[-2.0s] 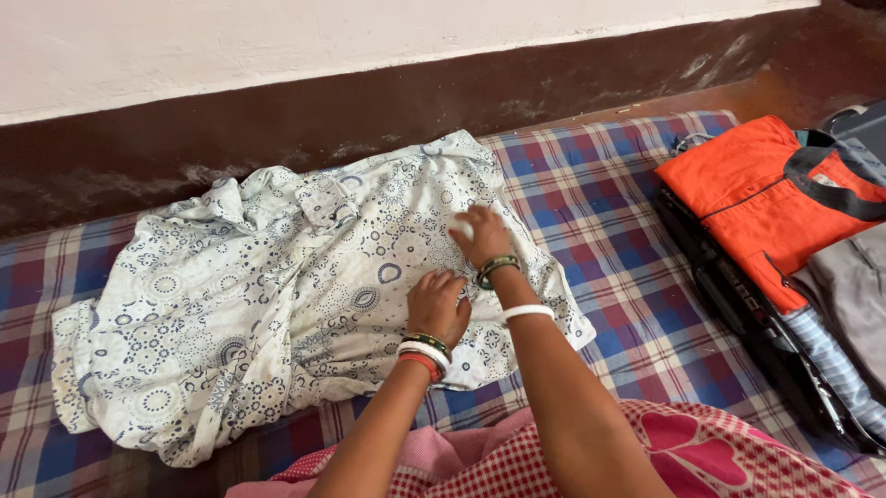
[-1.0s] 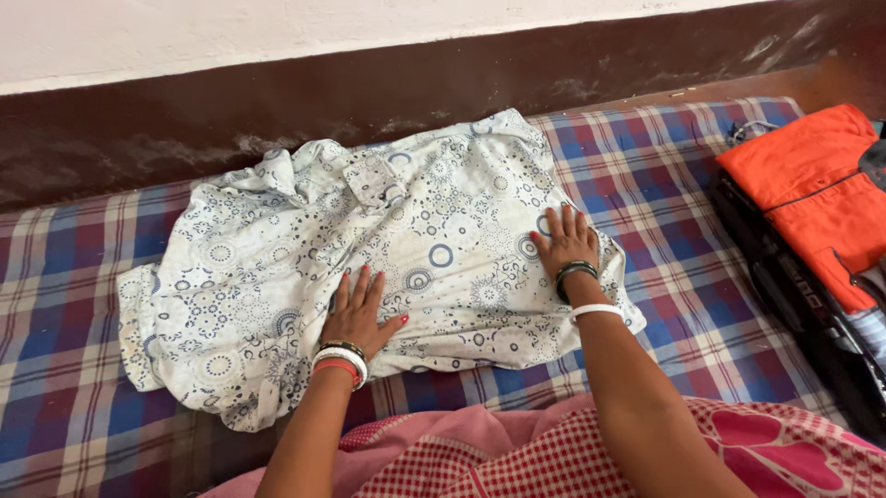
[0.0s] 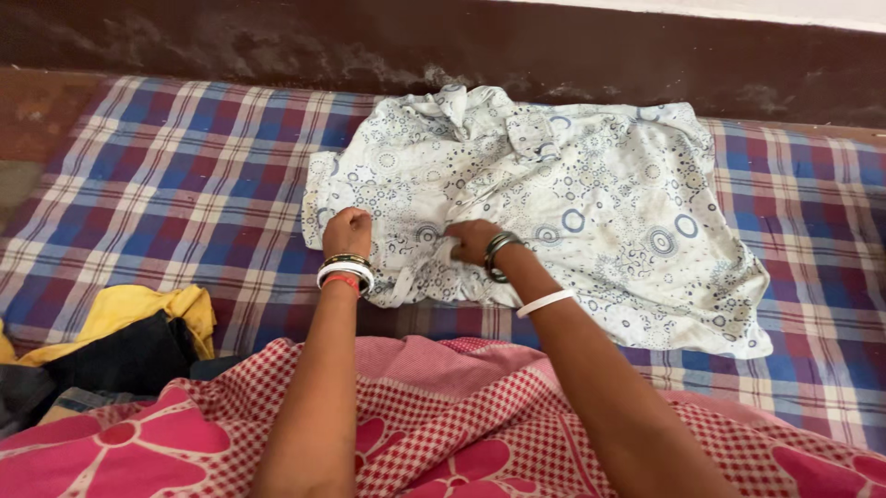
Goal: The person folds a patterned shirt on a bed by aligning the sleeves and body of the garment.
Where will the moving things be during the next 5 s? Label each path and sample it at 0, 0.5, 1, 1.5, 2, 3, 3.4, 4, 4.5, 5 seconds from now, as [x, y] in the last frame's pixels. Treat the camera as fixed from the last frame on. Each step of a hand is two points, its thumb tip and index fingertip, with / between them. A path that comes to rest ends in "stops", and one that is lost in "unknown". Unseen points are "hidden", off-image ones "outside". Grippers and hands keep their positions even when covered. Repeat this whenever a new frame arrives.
white patterned shirt: [533, 219] [525, 212] [511, 188] [513, 203] [526, 205] [506, 203] [505, 209] [492, 200] stops
left hand: [367, 214]/[365, 214] [324, 229]/[302, 221] [375, 209]/[349, 197] [346, 289]/[330, 268] [365, 262]/[361, 267] [506, 252]/[503, 232] [492, 297]/[486, 286] [506, 220]/[502, 217] [518, 233]/[507, 230] [545, 229]/[540, 226]
right hand: [453, 251]/[442, 230] [481, 175]/[479, 179] [499, 203]/[511, 172] [566, 264]/[571, 242] [573, 253]/[586, 225] [674, 263]/[684, 253] [753, 293]/[758, 292] [712, 231]/[738, 220] [705, 240]/[730, 251] [693, 238]/[710, 242]

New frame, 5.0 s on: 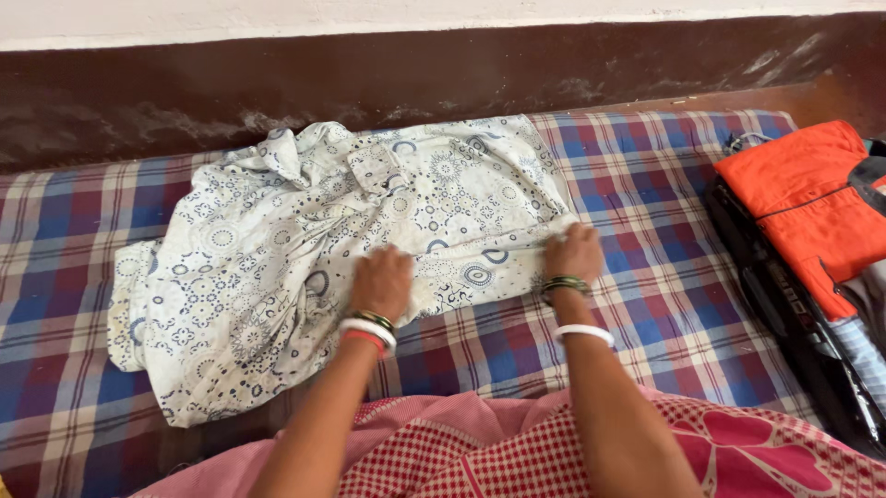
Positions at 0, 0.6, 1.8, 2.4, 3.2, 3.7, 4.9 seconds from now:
white patterned shirt: [346, 249] [357, 252] [372, 244] [378, 246] [364, 254] stops
left hand: [406, 269]/[401, 265] [455, 320]/[439, 271] [270, 304]/[251, 305] [236, 324]/[209, 329] [199, 361]/[187, 366] [177, 363]/[173, 360] [315, 324]/[307, 304]
right hand: [554, 237]/[570, 237] [533, 254]/[554, 228] [343, 310]/[345, 267] [346, 315]/[345, 268] [361, 343]/[369, 302] [388, 338]/[388, 334] [364, 302]/[371, 258]

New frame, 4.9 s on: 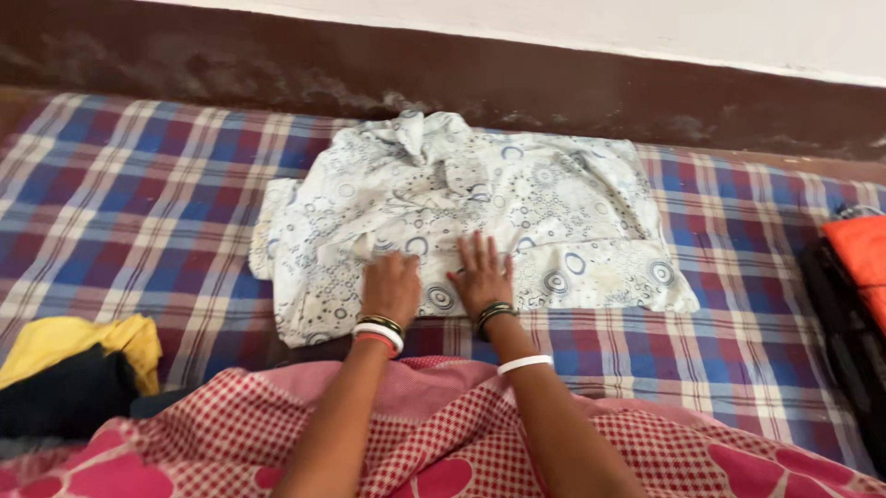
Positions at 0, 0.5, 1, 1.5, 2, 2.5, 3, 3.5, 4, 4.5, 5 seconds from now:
left hand: [413, 280]/[409, 262] [448, 303]/[432, 261] [467, 303]/[460, 273] [497, 295]/[492, 259] [457, 295]/[440, 258] [446, 298]/[432, 261] [409, 273]/[400, 274] [367, 271]/[327, 234] [360, 258]/[348, 244] [364, 232]/[360, 229] [378, 294]/[359, 281]
right hand: [455, 273]/[469, 237] [578, 275]/[603, 251] [618, 264]/[642, 250] [580, 241]/[599, 223] [483, 215]/[497, 179] [545, 106]/[528, 115] [553, 116]/[543, 122] [509, 142]/[485, 149] [437, 214]/[439, 209] [413, 228]/[409, 220] [490, 241]/[490, 238]

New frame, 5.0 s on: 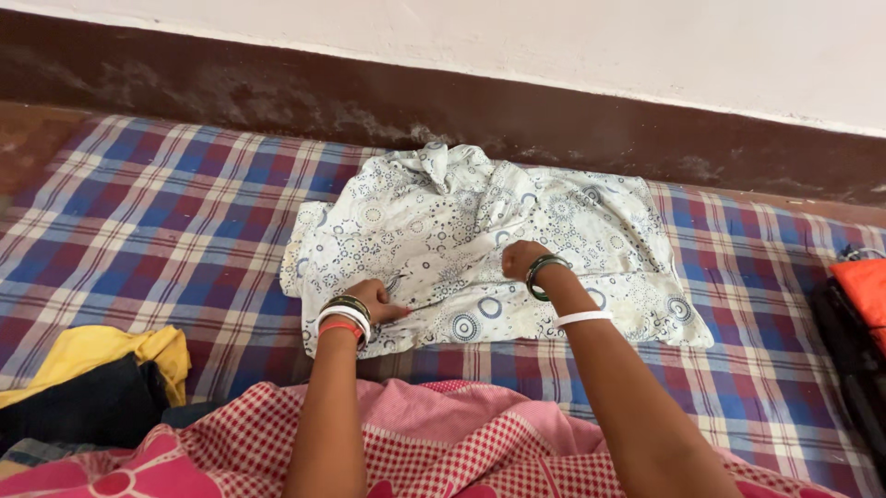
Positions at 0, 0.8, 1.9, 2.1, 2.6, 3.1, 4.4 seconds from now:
left hand: [400, 319]/[380, 306] [388, 254]/[381, 250] [411, 256]/[414, 253] [385, 250]/[387, 245] [373, 269]/[371, 263] [361, 281]/[362, 268] [369, 294]/[364, 285]
right hand: [508, 271]/[507, 268] [521, 188]/[527, 180] [466, 241]/[465, 228] [537, 215]/[535, 213] [489, 279]/[487, 263] [489, 265]/[495, 235] [538, 199]/[533, 202]

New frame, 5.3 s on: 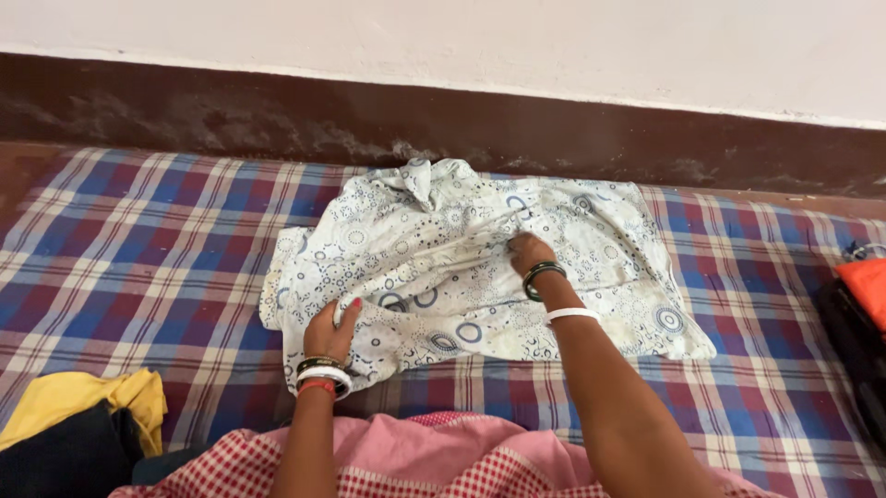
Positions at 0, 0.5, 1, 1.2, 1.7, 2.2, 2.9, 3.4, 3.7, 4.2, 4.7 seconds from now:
left hand: [357, 303]/[345, 306] [361, 330]/[356, 318] [352, 348]/[356, 332] [352, 352]/[354, 332] [360, 358]/[351, 336] [342, 335]/[339, 333] [327, 305]/[323, 311] [327, 312]/[321, 308] [329, 318]/[314, 318] [388, 303]/[376, 302] [432, 327]/[420, 315]
right hand: [524, 255]/[516, 245] [608, 272]/[602, 268] [621, 291]/[619, 285] [629, 265]/[631, 262] [610, 299]/[613, 301] [526, 287]/[530, 278] [436, 238]/[429, 228] [429, 303]/[436, 296] [443, 306]/[452, 306] [484, 294]/[493, 293] [527, 304]/[523, 292]

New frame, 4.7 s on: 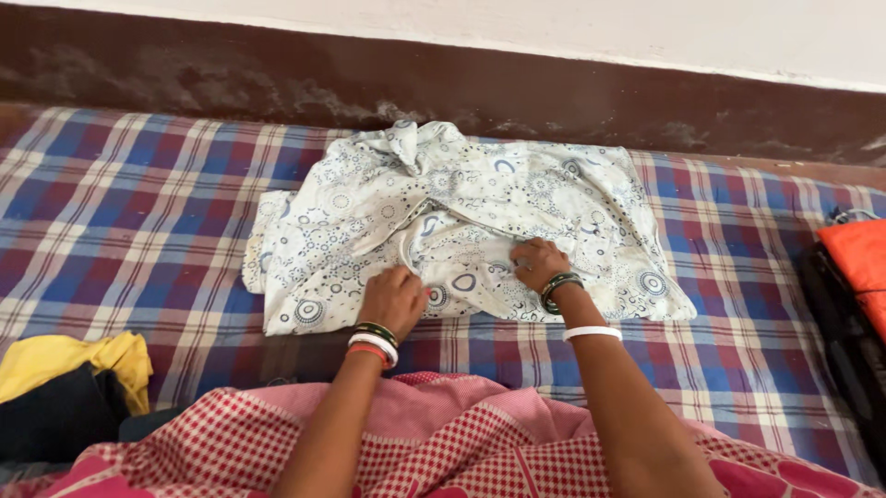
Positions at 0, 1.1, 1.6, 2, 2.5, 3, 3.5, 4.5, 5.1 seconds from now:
left hand: [421, 292]/[409, 280] [491, 308]/[492, 272] [495, 306]/[491, 267] [496, 307]/[492, 266] [494, 310]/[490, 268] [423, 291]/[418, 274] [409, 268]/[393, 253] [349, 301]/[353, 289] [509, 294]/[509, 263]
right hand: [518, 270]/[515, 258] [610, 253]/[608, 248] [634, 248]/[635, 243] [560, 264]/[573, 256] [604, 267]/[628, 257] [656, 206]/[647, 212] [682, 224]/[676, 229] [634, 291]/[664, 295] [524, 263]/[540, 237]

